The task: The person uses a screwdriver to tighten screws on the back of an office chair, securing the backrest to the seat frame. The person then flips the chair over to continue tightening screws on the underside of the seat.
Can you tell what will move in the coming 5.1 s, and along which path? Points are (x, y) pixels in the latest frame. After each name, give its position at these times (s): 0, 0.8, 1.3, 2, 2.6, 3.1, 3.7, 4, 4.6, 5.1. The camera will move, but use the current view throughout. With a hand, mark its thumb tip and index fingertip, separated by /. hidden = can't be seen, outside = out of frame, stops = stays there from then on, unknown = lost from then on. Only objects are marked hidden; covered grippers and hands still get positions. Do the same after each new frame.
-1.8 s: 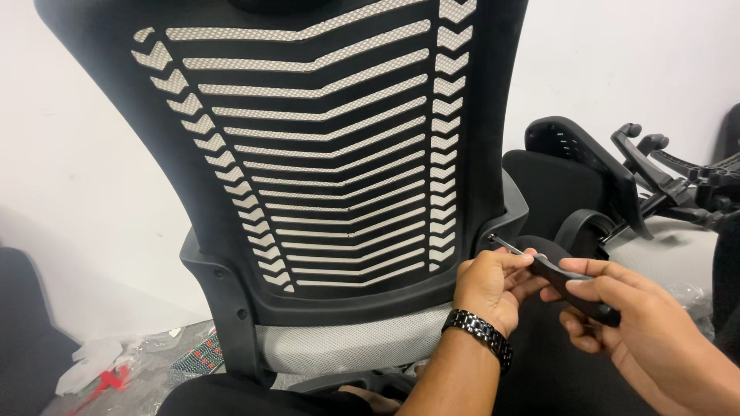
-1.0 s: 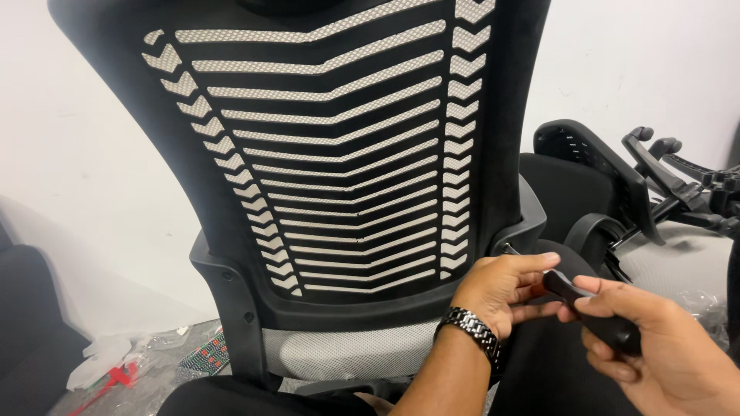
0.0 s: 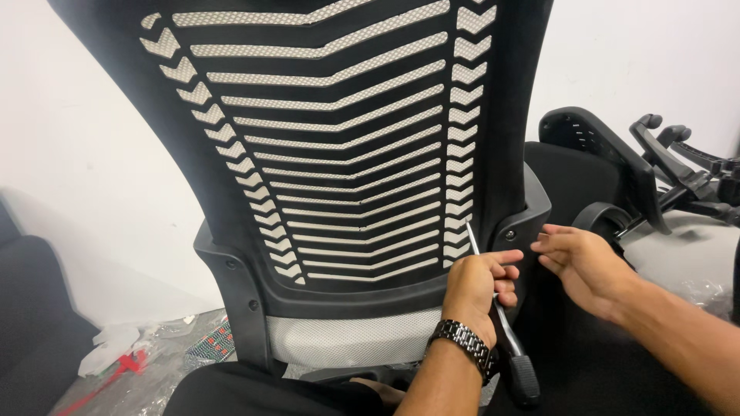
black-handled screwdriver: (505, 327) (464, 245) (471, 242) (454, 266) (528, 333) (533, 338) (537, 339) (536, 336) (540, 331) (552, 333)
small metal screw: (510, 235) (510, 235) (510, 235) (510, 235) (510, 235) (510, 235) (510, 235) (510, 235) (510, 235) (517, 253)
left hand: (502, 269)/(521, 254) (509, 258)/(491, 249) (508, 264)/(491, 253) (493, 272)/(477, 269) (518, 267)/(545, 276) (528, 273)/(543, 290) (526, 267)/(543, 291) (525, 266)/(540, 289) (524, 266)/(511, 253) (526, 265)/(526, 261)
right hand: (541, 240)/(545, 233) (515, 235)/(500, 243) (515, 265)/(512, 254) (522, 266)/(526, 258) (550, 342)/(547, 360) (537, 365)/(529, 385) (537, 357)/(528, 380) (536, 352)/(523, 378) (542, 345)/(535, 370) (557, 324)/(541, 359)

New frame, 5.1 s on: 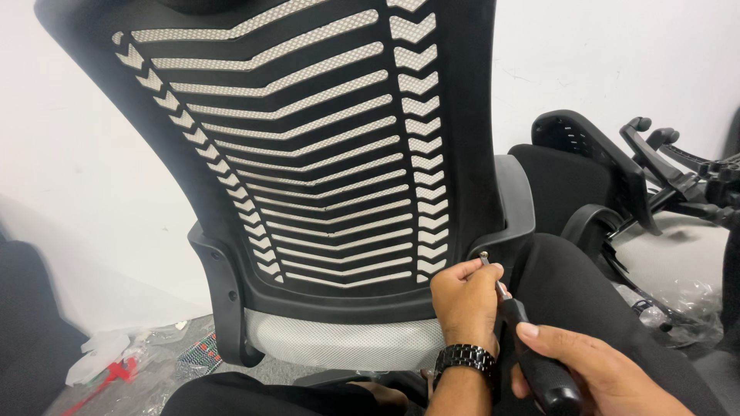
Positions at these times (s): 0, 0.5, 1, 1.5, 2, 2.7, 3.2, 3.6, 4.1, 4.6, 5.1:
black-handled screwdriver: (523, 335) (529, 335) (532, 334) (523, 335) (522, 334) (530, 334) (534, 331) (545, 336) (560, 316) (548, 304) (594, 255)
left hand: (499, 268)/(500, 263) (494, 266)/(502, 270) (488, 260)/(501, 264) (488, 255)/(497, 268) (488, 259)/(494, 266) (487, 259)/(493, 258) (482, 258)/(492, 261) (482, 251)/(492, 258) (500, 257)/(505, 261) (496, 252)/(499, 256) (482, 263)/(454, 243)
right hand: (528, 326)/(513, 361) (536, 331)/(518, 374) (533, 318)/(516, 360) (540, 331)/(526, 369) (540, 333)/(520, 363) (546, 335)/(531, 380) (537, 347)/(539, 385) (563, 362)/(565, 364) (579, 349)/(585, 334) (553, 342)/(571, 304) (622, 278)/(615, 252)

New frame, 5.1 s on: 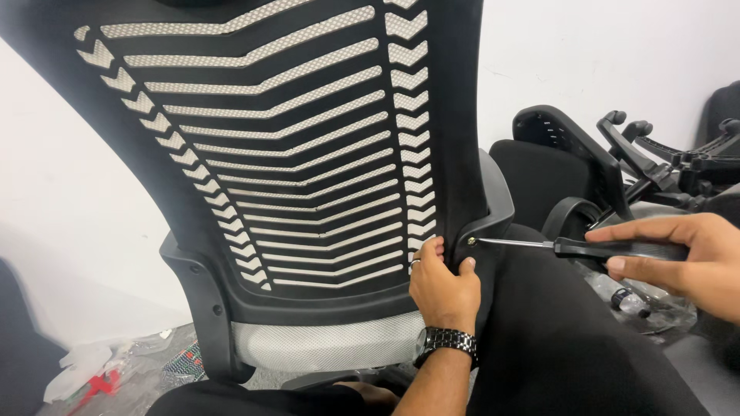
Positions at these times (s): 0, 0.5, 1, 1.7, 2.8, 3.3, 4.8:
black-handled screwdriver: (576, 247) (546, 291) (562, 238) (569, 306) (547, 311) (544, 311) (539, 320)
left hand: (469, 259)/(440, 241) (475, 254)/(451, 241) (466, 252)/(450, 250) (464, 251)/(452, 253) (463, 251)/(450, 249) (464, 249)/(450, 250) (472, 252)/(457, 253)
right hand: (604, 268)/(596, 243) (560, 322)/(564, 287) (596, 226)/(587, 231) (606, 305)/(589, 302) (590, 308)/(556, 309) (592, 314)/(553, 318) (556, 327)/(532, 337)

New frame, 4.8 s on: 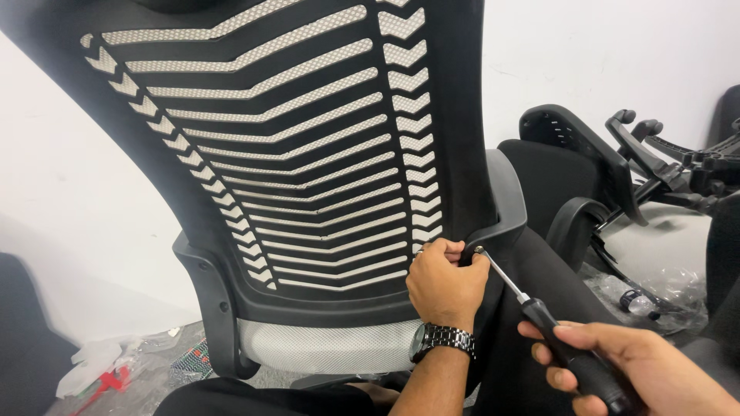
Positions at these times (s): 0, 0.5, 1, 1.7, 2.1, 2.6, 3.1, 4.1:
left hand: (477, 253)/(462, 255) (472, 254)/(461, 254) (474, 258)/(462, 257) (475, 258)/(460, 257) (471, 255)/(460, 253) (504, 262)/(506, 280) (507, 266)/(502, 287) (504, 261)/(502, 286)
right hand: (562, 331)/(537, 340) (568, 335)/(547, 334) (574, 339)/(562, 334) (570, 326)/(532, 341) (569, 324)/(532, 335) (553, 327)/(527, 351) (549, 336)/(538, 352) (549, 337)/(540, 337)

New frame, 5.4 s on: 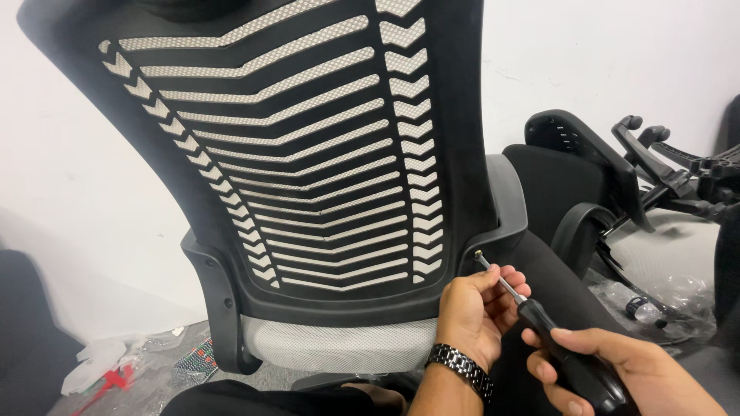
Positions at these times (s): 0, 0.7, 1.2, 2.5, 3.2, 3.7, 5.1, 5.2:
black-handled screwdriver: (545, 327) (539, 328) (532, 327) (532, 329) (537, 326) (538, 325) (542, 307) (540, 300)
right hand: (563, 329)/(530, 343) (559, 325)/(520, 340) (530, 328)/(519, 353) (543, 317)/(535, 359) (541, 316)/(530, 361) (562, 338)/(543, 335) (550, 333)/(559, 309) (552, 322)/(555, 304)

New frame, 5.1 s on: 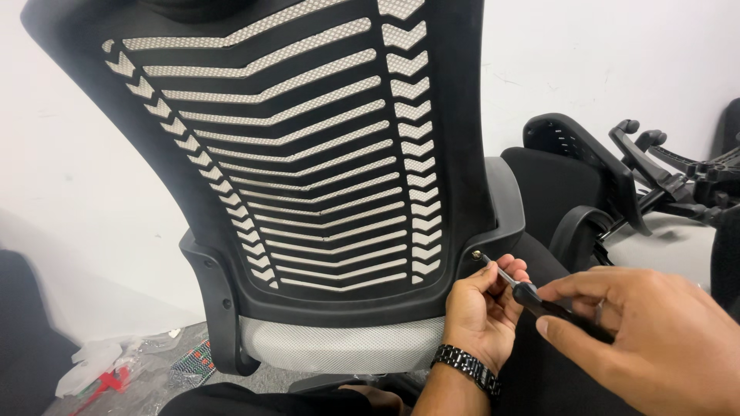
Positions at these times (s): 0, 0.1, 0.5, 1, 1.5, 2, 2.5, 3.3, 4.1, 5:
black-handled screwdriver: (539, 304) (537, 297) (534, 321) (547, 280) (574, 255) (571, 280) (560, 266) (481, 283) (374, 325) (508, 205)
small metal screw: (476, 254) (475, 253) (475, 252) (482, 251) (468, 252) (474, 256) (473, 260) (392, 282) outside outside
office chair with slotted mesh back: (314, 201) (314, 201) (314, 201) (318, 204) (310, 202) (315, 198) (314, 202) (316, 244) stops
left hand: (490, 263)/(509, 261) (487, 262)/(505, 260) (487, 263)/(503, 261) (463, 252)/(451, 233) (465, 262)/(454, 253) (474, 264)/(460, 257) (473, 265)/(460, 256) (400, 287)/(390, 279) outside (212, 317)/(193, 306)
right hand: (547, 330)/(556, 306) (549, 319)/(552, 301) (535, 372)/(531, 321) (547, 304)/(533, 283) (606, 280)/(586, 252) (605, 308)/(603, 303) (564, 286)/(566, 272) (496, 304)/(508, 304) (382, 344)/(398, 346) (472, 228)/(484, 238)

